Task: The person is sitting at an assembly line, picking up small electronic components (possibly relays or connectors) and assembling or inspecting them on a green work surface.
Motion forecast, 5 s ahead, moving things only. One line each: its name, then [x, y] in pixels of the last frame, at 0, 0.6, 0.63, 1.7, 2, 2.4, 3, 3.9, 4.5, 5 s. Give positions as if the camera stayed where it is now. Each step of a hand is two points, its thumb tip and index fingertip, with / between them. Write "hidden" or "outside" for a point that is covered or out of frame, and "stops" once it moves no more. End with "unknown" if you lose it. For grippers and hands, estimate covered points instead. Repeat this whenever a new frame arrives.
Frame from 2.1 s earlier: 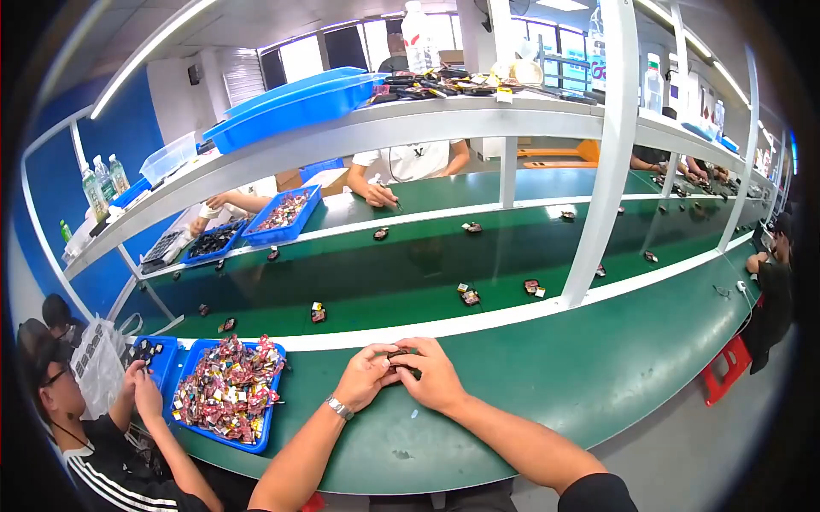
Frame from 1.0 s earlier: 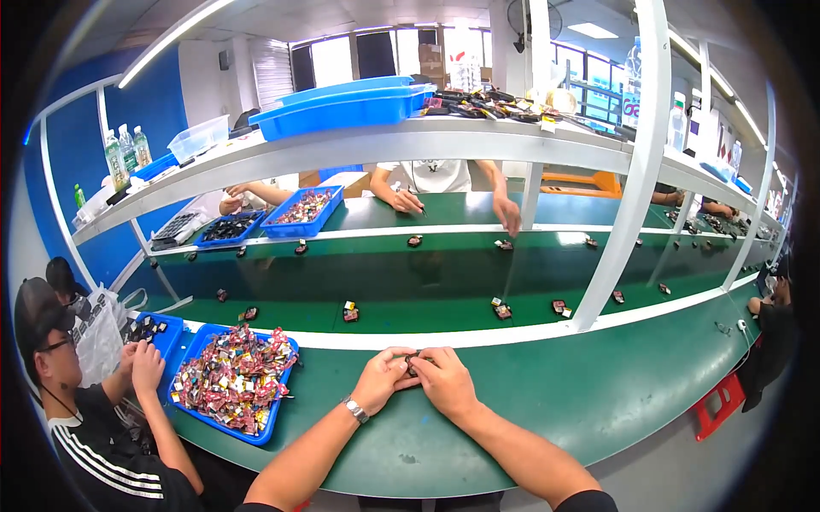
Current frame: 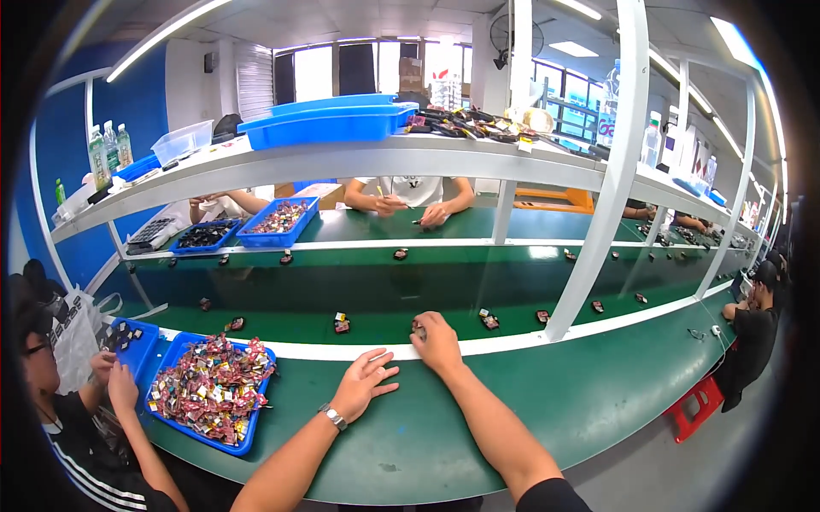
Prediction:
small black case with red circuit board: [419, 330] [510, 309] stops
small black case with red circuit board: [488, 319] [493, 321] [494, 320] [388, 388] [386, 384] [389, 385] [397, 382] [398, 383] [386, 376] [388, 376]
left hand: [380, 369]/[383, 353] [385, 373]/[392, 364] [385, 372]/[392, 364] [388, 377]/[396, 368] [382, 375]/[390, 366] [386, 377]/[393, 367] [392, 387]/[399, 369] [388, 378]/[395, 369] [379, 380]/[384, 369] [372, 385]/[372, 374]
right hand: [416, 336]/[418, 320] [491, 326]/[507, 310] [489, 327]/[505, 310] [400, 382]/[402, 372] [403, 384]/[398, 373] [402, 389]/[398, 382] [403, 388]/[402, 383] [398, 385]/[395, 379] [388, 388]/[384, 379] [377, 391]/[374, 381]

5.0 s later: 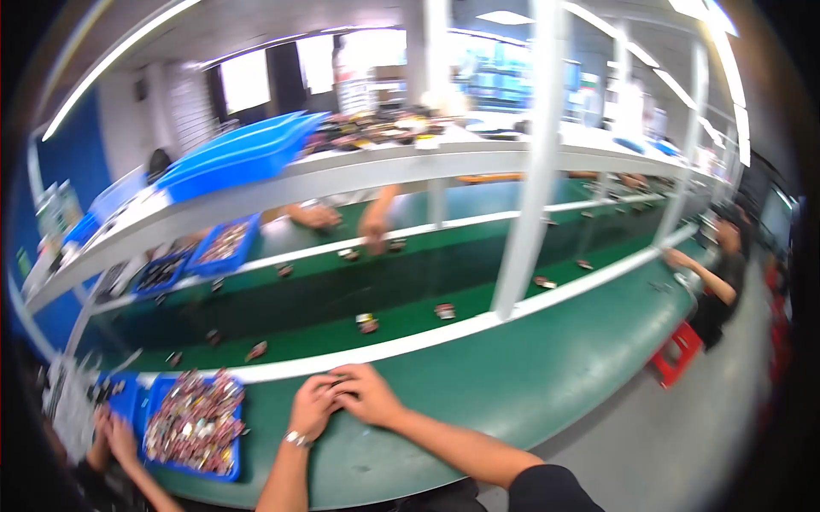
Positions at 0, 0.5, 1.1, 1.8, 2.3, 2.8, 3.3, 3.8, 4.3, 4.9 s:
small black case with red circuit board: [334, 389] [317, 392] [290, 398] [293, 398] [307, 397] [323, 400] [341, 351] [339, 337] stops
small black case with red circuit board: [368, 324] [368, 324] [368, 324] [368, 324] [368, 324] [368, 324] [368, 324] [401, 315] [296, 392] [303, 392]
left hand: [333, 392]/[332, 381] [331, 389]/[334, 379] [335, 382]/[341, 371] [340, 383]/[345, 372] [342, 384]/[345, 376] [344, 387]/[346, 381] [336, 381]/[338, 372] [340, 386]/[343, 380] [326, 375]/[341, 372] [340, 388]/[346, 372]
right hand: [339, 398]/[334, 389] [343, 395]/[337, 388] [347, 386]/[341, 378] [347, 386]/[345, 377] [349, 386]/[347, 379] [351, 387]/[349, 375] [372, 337]/[373, 333] [423, 313]/[437, 296] [362, 391]/[354, 357] [350, 388]/[347, 373]

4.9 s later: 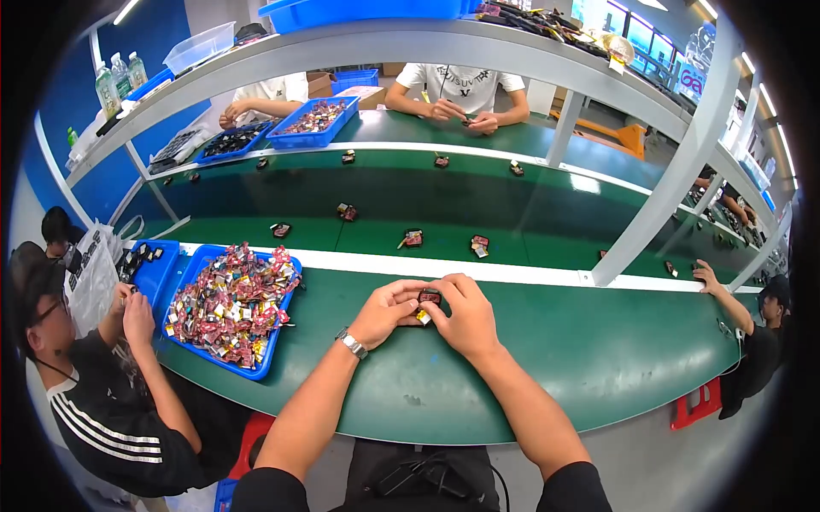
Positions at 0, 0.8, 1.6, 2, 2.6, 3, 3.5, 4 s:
right hand: [429, 304]/[434, 286] [432, 305]/[433, 300] [432, 309]/[430, 305] [429, 317]/[429, 312] [425, 311]/[423, 303] [424, 311]/[422, 302] [424, 312]/[419, 300] [425, 307]/[422, 294]

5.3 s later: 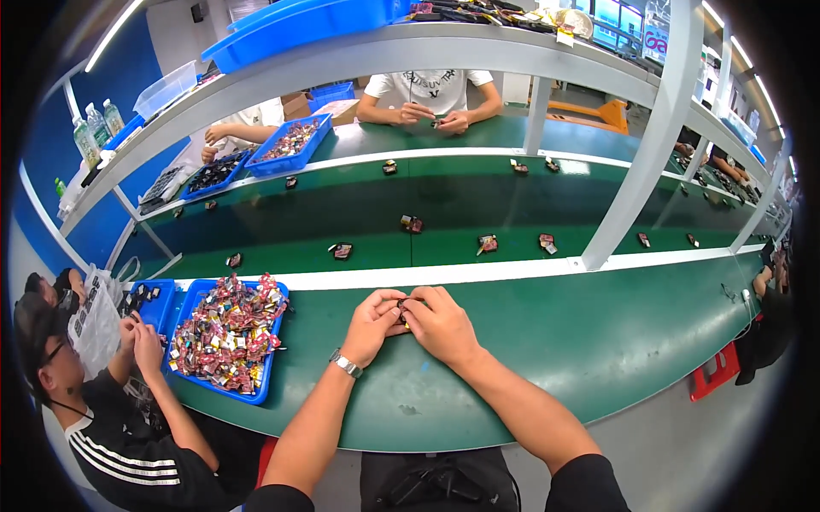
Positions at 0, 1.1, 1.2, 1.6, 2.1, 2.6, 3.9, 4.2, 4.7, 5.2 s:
small black case with red circuit board: [402, 311] [413, 310] [412, 310] [412, 311] [410, 298] [446, 251] stops
small black case with red circuit board: [487, 243] [487, 243] [487, 243] [487, 243] [487, 243] [521, 237] [383, 315] [383, 316] [391, 318] [409, 318]
right hand: [410, 313]/[410, 305] [409, 313]/[410, 304] [409, 312]/[410, 304] [408, 311]/[411, 309] [410, 302]/[412, 291] [514, 237]/[540, 227] [419, 319]/[421, 311] [419, 322]/[416, 314] [419, 319]/[418, 314] [412, 323]/[412, 317]

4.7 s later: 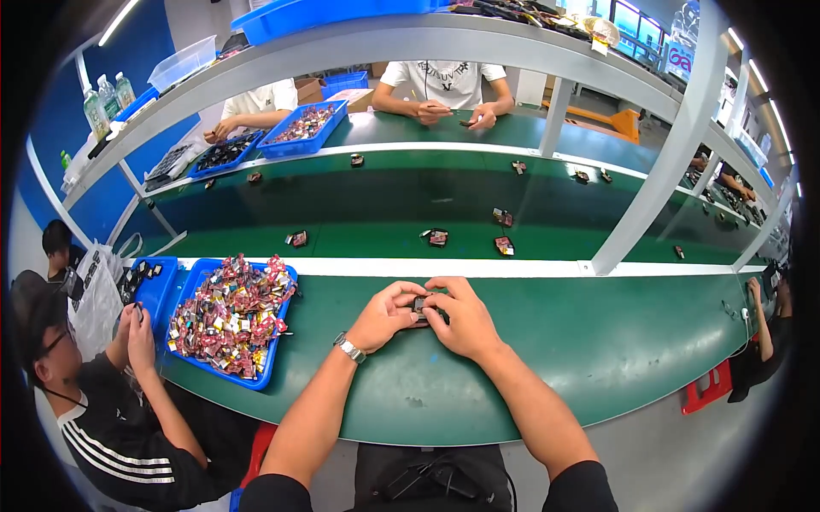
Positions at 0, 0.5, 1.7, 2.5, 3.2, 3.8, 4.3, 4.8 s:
small black case with red circuit board: [422, 307] [431, 308] [439, 307] [441, 307] [442, 308] [446, 304] [456, 302] [454, 302]
left hand: [416, 314]/[424, 293] [412, 306]/[418, 293] [407, 303]/[414, 292] [407, 302]/[412, 292] [405, 303]/[409, 295] [401, 300]/[407, 295] [399, 296]/[405, 290] [397, 295]/[403, 288]
right hand: [431, 311]/[430, 306] [423, 315]/[424, 309] [420, 315]/[417, 309] [418, 315]/[414, 306] [416, 317]/[411, 306] [414, 317]/[407, 304] [419, 310]/[418, 300] [419, 313]/[419, 304]

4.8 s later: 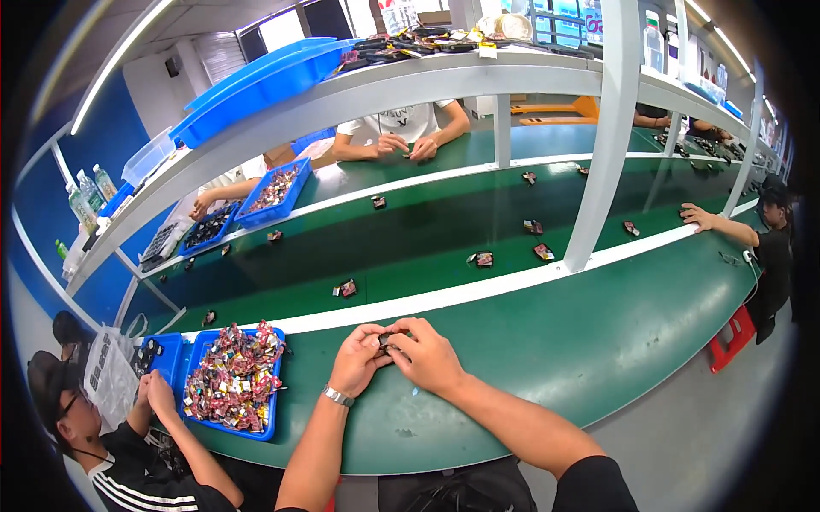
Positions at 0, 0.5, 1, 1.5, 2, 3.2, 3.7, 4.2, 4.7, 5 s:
small black case with red circuit board: [387, 342] [387, 345] [395, 347] [423, 282] [428, 274] stops
small black case with red circuit board: [533, 227] [533, 227] [533, 227] [533, 227] [556, 214] [441, 367] hidden hidden hidden hidden
small black case with red circuit board: [483, 259] [483, 259] [483, 259] [483, 259] [483, 259] [504, 255] [353, 359] [348, 368] stops
left hand: [375, 337]/[381, 330] [382, 340]/[385, 330] [386, 337]/[388, 331] [386, 336]/[387, 323] [395, 343]/[398, 330] [393, 336]/[397, 327] [380, 330]/[401, 328] [408, 338]/[416, 323] [410, 347]/[417, 323] [408, 346]/[416, 324]
right hand: [396, 350]/[394, 343] [398, 345]/[397, 337] [397, 346]/[398, 337] [434, 280]/[438, 274] [558, 224]/[566, 216] [517, 256]/[528, 238] [410, 358]/[390, 327] [421, 352]/[413, 343] [420, 344]/[414, 337] [414, 347]/[411, 340]

